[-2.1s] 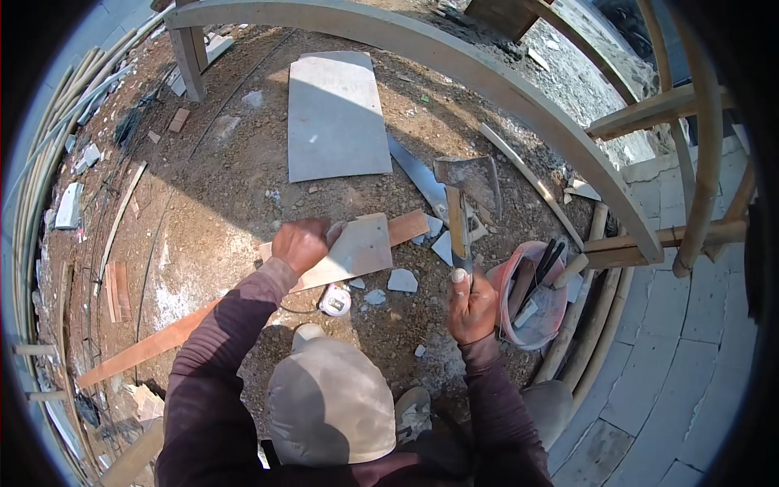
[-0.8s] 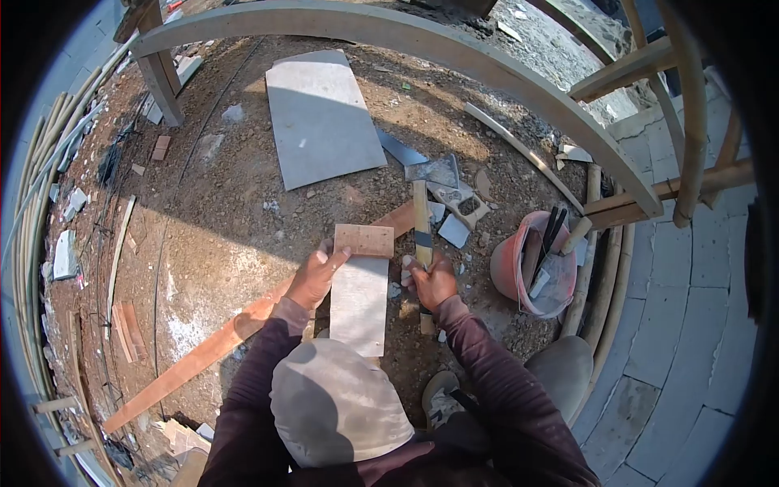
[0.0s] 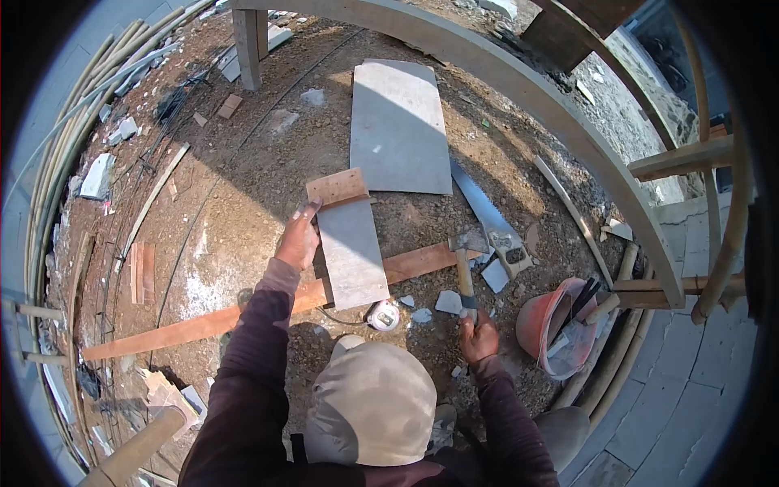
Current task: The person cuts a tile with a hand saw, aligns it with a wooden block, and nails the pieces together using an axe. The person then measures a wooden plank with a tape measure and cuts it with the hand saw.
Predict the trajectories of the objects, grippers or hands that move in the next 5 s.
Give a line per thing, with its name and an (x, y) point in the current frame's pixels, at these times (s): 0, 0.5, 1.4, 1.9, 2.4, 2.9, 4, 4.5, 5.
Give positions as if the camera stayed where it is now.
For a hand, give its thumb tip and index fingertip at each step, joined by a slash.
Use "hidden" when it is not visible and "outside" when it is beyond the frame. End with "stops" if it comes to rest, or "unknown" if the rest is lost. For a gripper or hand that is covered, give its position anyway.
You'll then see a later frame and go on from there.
small grey tile with wooden block attached: (349, 241) (311, 208) stops
axe with taped wooden handle: (465, 280) (452, 284) (468, 282) (516, 302) (455, 291) (473, 327) (471, 338) stops
white tape measure: (383, 315) (383, 315) (383, 315) (383, 315) (388, 316) (396, 333) (360, 302) (367, 288) (370, 289)
left hand: (316, 202)/(324, 196) (261, 207)/(256, 209) (382, 212)/(372, 205) (400, 287)/(400, 253) (400, 328)/(401, 294) (404, 348)/(403, 305) (379, 306)/(373, 305) (396, 268)/(383, 270) (396, 267)/(385, 270)
right hand: (464, 314)/(468, 318) (453, 322)/(462, 325) (461, 322)/(474, 313) (412, 363)/(425, 344) (455, 325)/(468, 317) (464, 344)/(478, 332) (471, 268)/(473, 269) (476, 246)/(478, 248) (478, 300)/(482, 300)

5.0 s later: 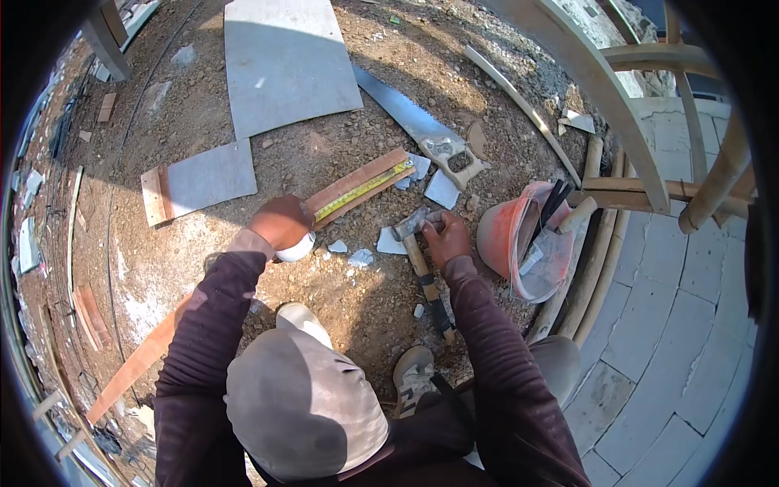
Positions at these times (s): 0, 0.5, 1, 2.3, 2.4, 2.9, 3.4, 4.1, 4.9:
white tape measure: (295, 245) (288, 238) (290, 245) (298, 243) (298, 243) (297, 243) (310, 259) (329, 294) (299, 258)
hand saw: (421, 125) (421, 125) (421, 127) (407, 232) (399, 235) stops
left hand: (309, 215)/(299, 221) (302, 217)/(292, 216) (305, 222)/(298, 223) (308, 222)/(298, 223) (308, 221)/(298, 223) (310, 219)/(298, 222) (324, 234)/(313, 236) (346, 315)/(341, 294) (321, 216)/(310, 197)
right hand: (423, 225)/(429, 224) (425, 238)/(434, 229) (453, 181)/(463, 173) (459, 312)/(464, 322) (452, 315)/(458, 325) (447, 316)/(459, 326) (449, 313)/(462, 323) (449, 313)/(463, 325) (442, 317)/(453, 323)

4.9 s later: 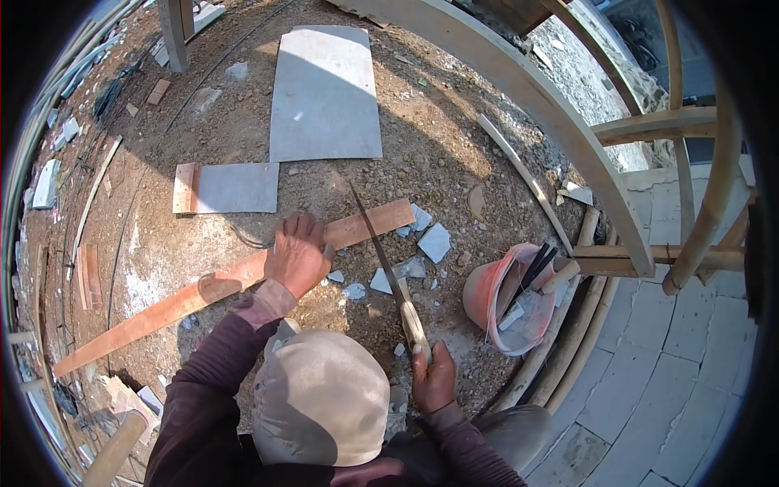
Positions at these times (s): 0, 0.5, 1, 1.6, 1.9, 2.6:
white tape measure: (301, 277) (288, 249) (288, 249) (288, 249) (288, 249) hidden
hand saw: (387, 268) (390, 268) (396, 279) (389, 265) (387, 262) (427, 264)
left hand: (328, 242)/(322, 223) (356, 216)/(348, 214) (354, 218)/(348, 214) (355, 217)/(348, 213) (355, 220)/(348, 212) (282, 299)/(266, 272)
right hand: (418, 348)/(427, 356) (422, 347)/(432, 358) (427, 354)/(436, 363) (417, 337)/(426, 345) (415, 328)/(424, 338) (445, 360)/(446, 360)

